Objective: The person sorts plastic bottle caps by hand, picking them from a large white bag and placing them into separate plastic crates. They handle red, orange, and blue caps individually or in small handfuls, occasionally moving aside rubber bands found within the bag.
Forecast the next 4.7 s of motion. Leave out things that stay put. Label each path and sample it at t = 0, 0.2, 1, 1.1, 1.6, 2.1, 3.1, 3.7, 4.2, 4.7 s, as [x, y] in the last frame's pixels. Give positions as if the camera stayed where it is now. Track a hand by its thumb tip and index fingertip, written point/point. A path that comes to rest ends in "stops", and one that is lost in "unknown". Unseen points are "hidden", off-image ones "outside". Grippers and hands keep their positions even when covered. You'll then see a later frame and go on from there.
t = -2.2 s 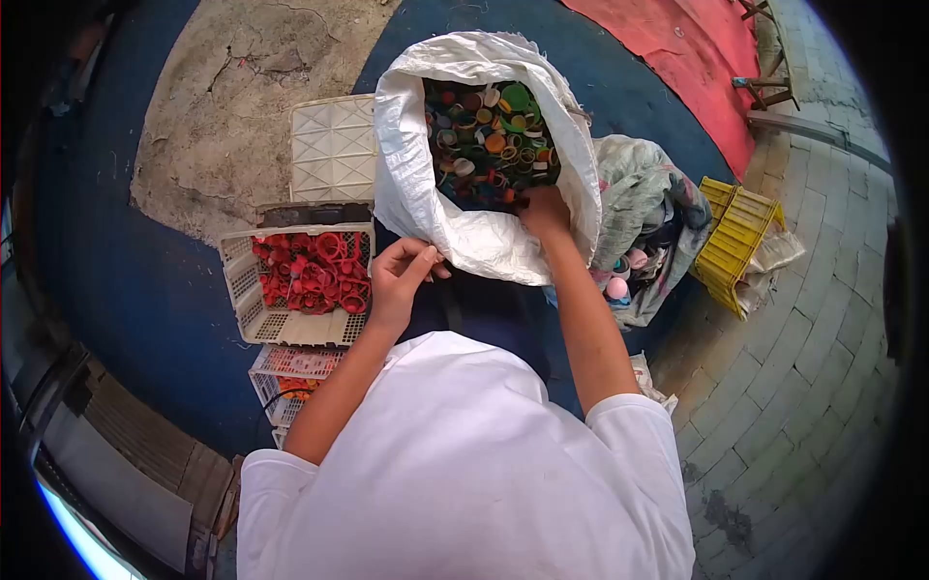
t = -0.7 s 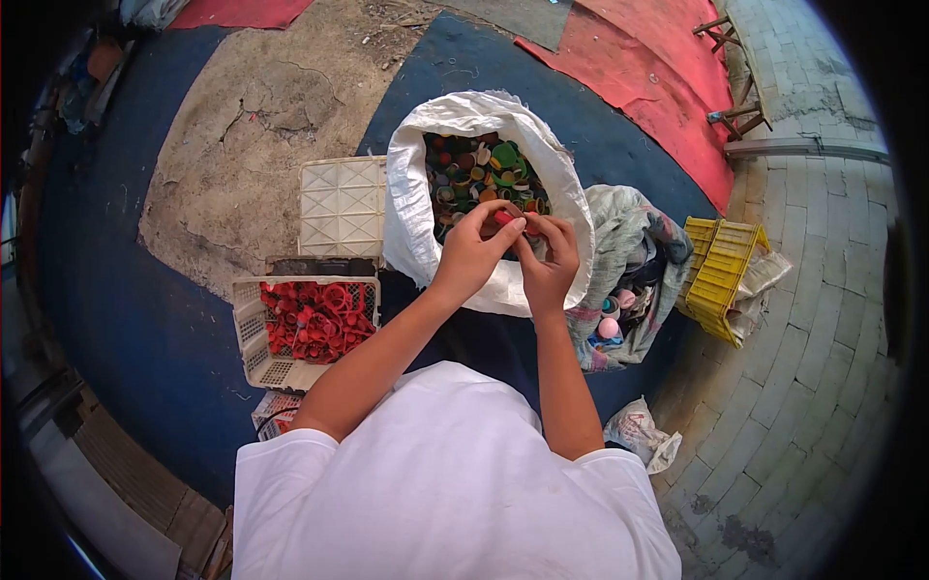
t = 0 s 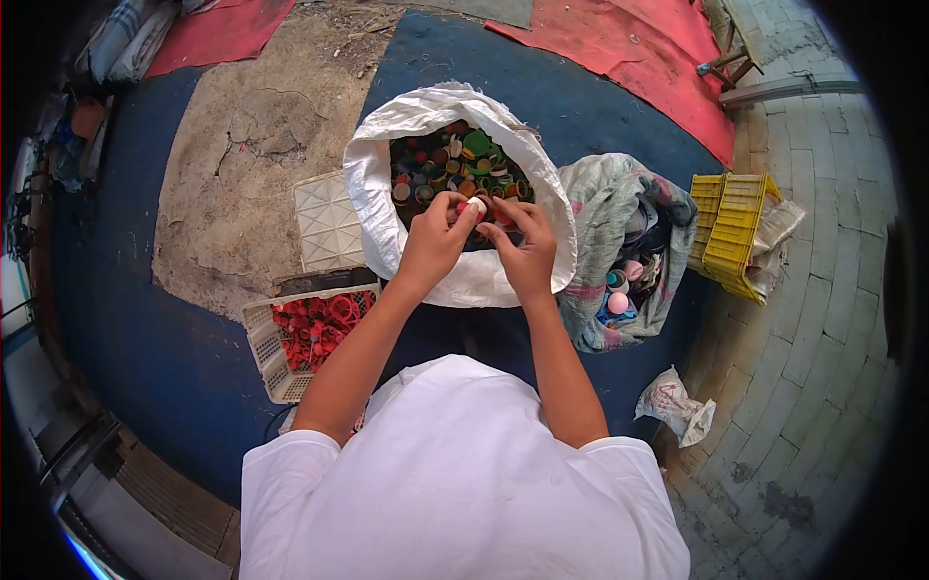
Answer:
handful of red bottle caps: [469, 210] [474, 214] [492, 213] [499, 213] [472, 231] [430, 298] [431, 330] [437, 321] [423, 337] [416, 329]
red bottle cap: hidden hidden hidden hidden hidden hidden [470, 215] [446, 313] [430, 327] [423, 319]
left hand: [475, 208]/[466, 207] [476, 213]/[468, 211] [499, 229]/[489, 212] [496, 228]/[486, 211] [441, 205]/[475, 195] [393, 283]/[411, 250] [392, 322]/[412, 283] [394, 309]/[407, 275] [382, 329]/[390, 299] [374, 324]/[382, 291]
right hand: [486, 227]/[497, 200] [487, 236]/[497, 207] [508, 206]/[496, 211] [517, 202]/[502, 206] [485, 250]/[486, 235] [494, 201]/[489, 194] [474, 212]/[475, 212] [474, 241]/[464, 229] [452, 238]/[445, 234] [452, 231]/[452, 222]

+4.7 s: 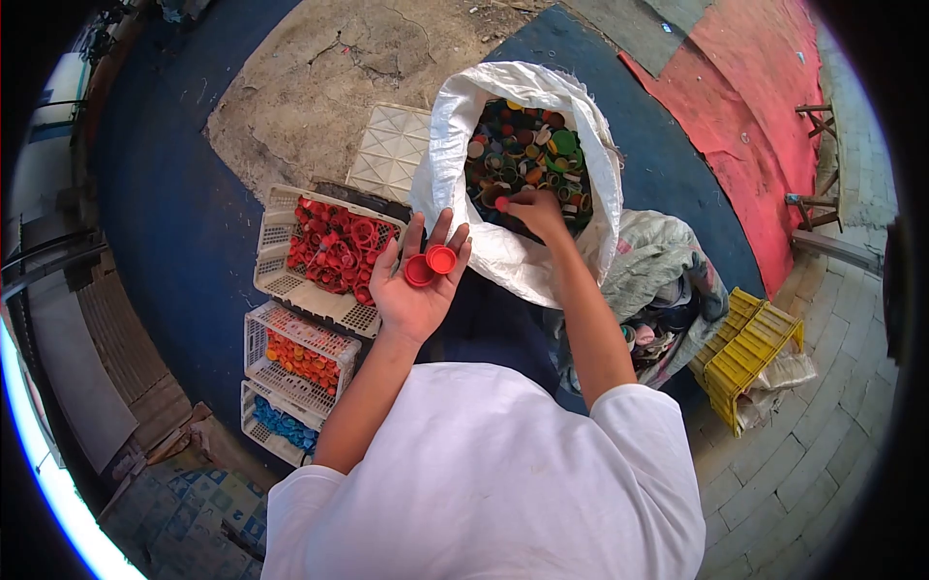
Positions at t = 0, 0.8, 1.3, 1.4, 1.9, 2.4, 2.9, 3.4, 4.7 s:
handful of red bottle caps: [430, 265] [443, 234] [414, 256] [413, 257] [420, 261] [422, 273] [424, 284] [422, 292] [435, 271]
red bottle cap: [502, 204] [455, 225] [424, 247] [423, 248] [431, 252] [432, 264] [433, 275] [431, 282] [446, 261]
left hand: [393, 240]/[417, 213] [406, 205]/[425, 189] [379, 232]/[392, 216] [378, 235]/[391, 219] [388, 238]/[403, 221] unknown
right hand: [504, 206]/[508, 199] [492, 255]/[491, 238] [523, 222]/[518, 215] [524, 224]/[519, 219] [526, 214]/[526, 210] [552, 199]/[550, 197] [524, 220]/[521, 216] [517, 225]/[517, 219] [518, 206]/[522, 200]

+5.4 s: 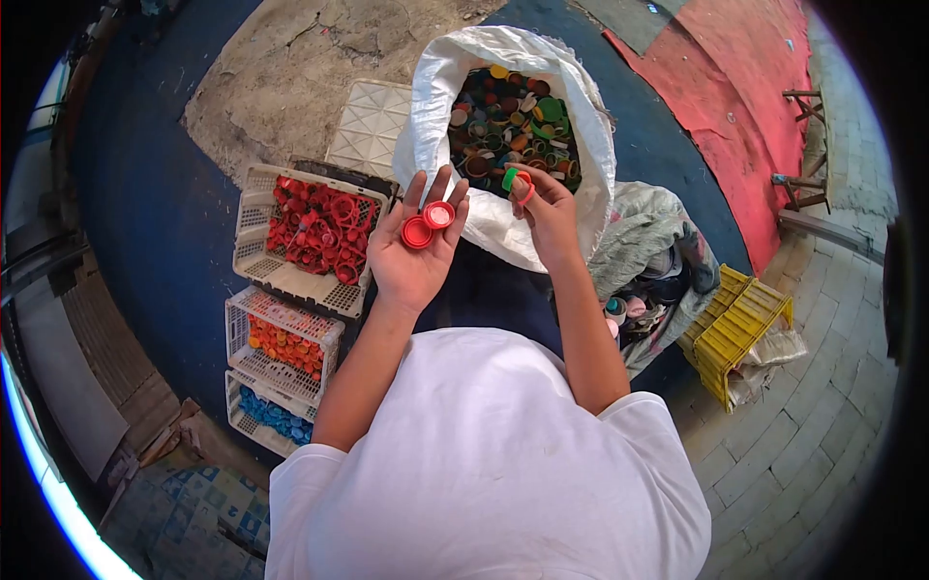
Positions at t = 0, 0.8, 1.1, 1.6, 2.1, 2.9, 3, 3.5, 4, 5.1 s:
handful of red bottle caps: [425, 226] [439, 217] [460, 213] [453, 199] [431, 223] [425, 232] [422, 236] [409, 242] [404, 245] [418, 248]
red plastic ring: [523, 187] [542, 199] [479, 201] [457, 196] [436, 220] hidden hidden hidden hidden hidden
left hand: [396, 201]/[424, 171] [410, 190]/[442, 163] [434, 182]/[464, 159] [429, 172]/[452, 164] [406, 201]/[424, 189] [399, 207]/[422, 196] [397, 210]/[419, 197] [385, 218]/[403, 204] [379, 222]/[393, 208] [394, 223]/[411, 209]
right hand: [516, 180]/[510, 169] [535, 189]/[539, 184] [501, 205]/[492, 186] [507, 187]/[477, 157] [521, 181]/[522, 175] [574, 157]/[580, 146] [573, 156]/[579, 143] [570, 154]/[569, 146] [567, 163]/[552, 141] [525, 165]/[538, 161]

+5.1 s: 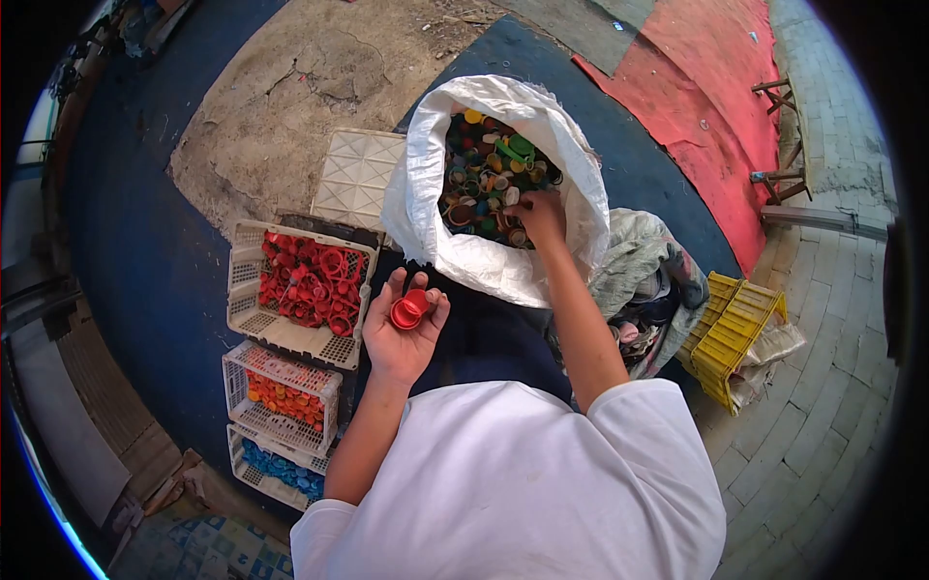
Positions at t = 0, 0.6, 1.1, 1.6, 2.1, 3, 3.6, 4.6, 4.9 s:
handful of red bottle caps: [409, 310] [481, 269] [451, 264] [416, 299] [399, 306] [413, 298] [414, 295] [416, 290] [439, 275]
red bottle cap: hidden [541, 229] [442, 271] [408, 308] [393, 316] [406, 307] [407, 307] [408, 301] [430, 285]
left hand: [384, 287]/[399, 272] [458, 240]/[482, 228] [424, 229]/[442, 221] [382, 268]/[397, 260] [364, 278]/[380, 267] [380, 270]/[394, 261] [381, 270]/[394, 259] [385, 264]/[398, 252] [412, 246]/[429, 235]
right hand: [506, 211]/[519, 204] [539, 239]/[541, 232] [527, 241]/[533, 217] [460, 187]/[455, 180] [445, 186]/[457, 176] [529, 242]/[533, 224] [458, 193]/[457, 184] [462, 176]/[460, 158] [497, 186]/[493, 174]

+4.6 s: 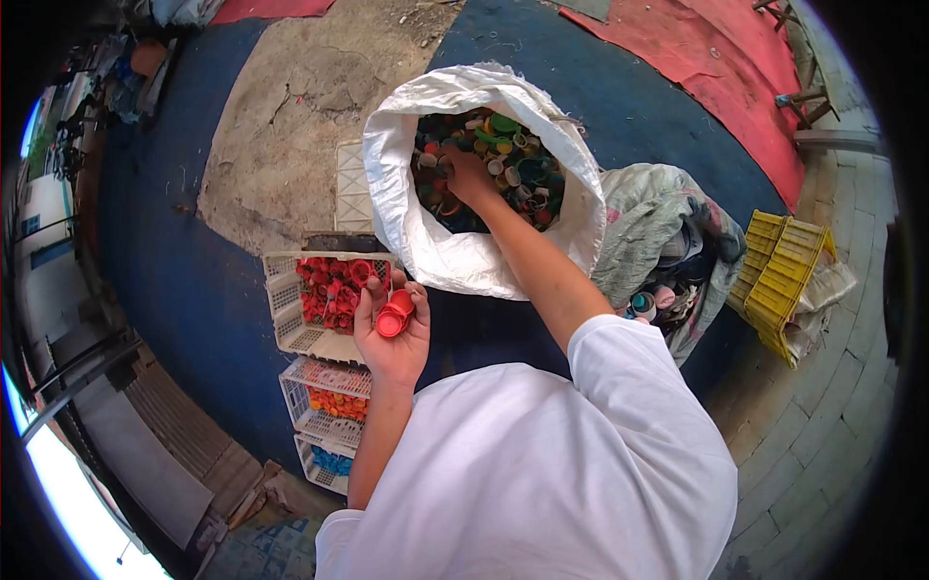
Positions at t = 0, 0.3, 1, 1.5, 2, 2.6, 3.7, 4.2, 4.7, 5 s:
handful of red bottle caps: [395, 313] [410, 297] [410, 299] [420, 308] [477, 285] [445, 297] [416, 311] [424, 291] [411, 304] [405, 304]
red bottle cap: [389, 325] [403, 308] [403, 308] [412, 318] [467, 293] [437, 306] [409, 321] [416, 301] [405, 312] [398, 314]
left hand: [363, 294]/[369, 283] [381, 274]/[391, 263] [380, 274]/[393, 266] [390, 288]/[406, 270] [445, 259]/[468, 239] [419, 269]/[433, 255] [390, 288]/[399, 274] [396, 267]/[405, 251] [387, 281]/[394, 267] [380, 283]/[391, 269]
right hand: [447, 175]/[441, 157] [481, 178]/[474, 167] [464, 185]/[452, 169] [472, 184]/[470, 178] [513, 261]/[496, 232] [527, 158]/[526, 149] [519, 151]/[525, 147] [509, 207]/[506, 190] [518, 153]/[528, 124] [532, 148]/[530, 129]

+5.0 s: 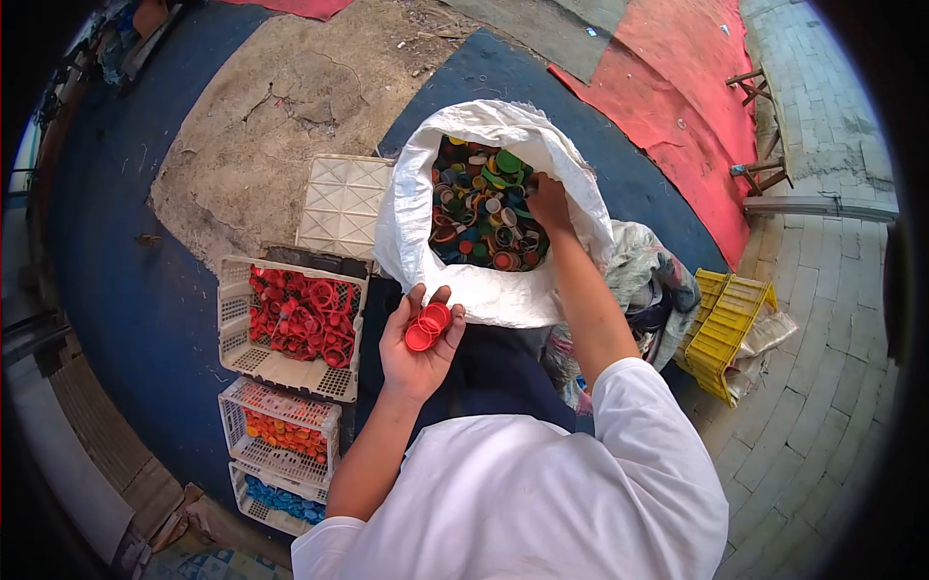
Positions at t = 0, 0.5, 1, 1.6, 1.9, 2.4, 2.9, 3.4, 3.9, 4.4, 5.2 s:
handful of red bottle caps: [427, 328] [432, 324] [425, 325] [421, 339] [423, 344] [428, 352] [453, 324] [490, 288] [468, 315] [455, 339] [453, 337]
red bottle cap: [418, 338] [423, 334] [416, 335] [414, 348] [416, 354] [421, 363] [443, 333] hidden hidden hidden hidden
red bottle cap: hidden hidden hidden hidden hidden hidden [524, 224] [480, 300] [456, 332] [443, 354] [441, 353]
left hand: [399, 302]/[417, 287] [404, 297]/[424, 284] [395, 300]/[415, 284] [393, 313]/[409, 299] [395, 318]/[411, 303] [399, 328]/[413, 313] [424, 296]/[445, 281] [468, 259]/[489, 245] [439, 286]/[456, 271] [425, 312]/[441, 300] [420, 310]/[435, 296]
right hand: [531, 193]/[531, 175] [538, 186]/[537, 175] [523, 188]/[530, 180] [494, 199]/[502, 194] [490, 198]/[499, 193] [485, 212]/[500, 208] [526, 226]/[528, 228] [509, 307]/[515, 279] [533, 192]/[531, 189] [521, 211]/[532, 204] [460, 278]/[452, 245]

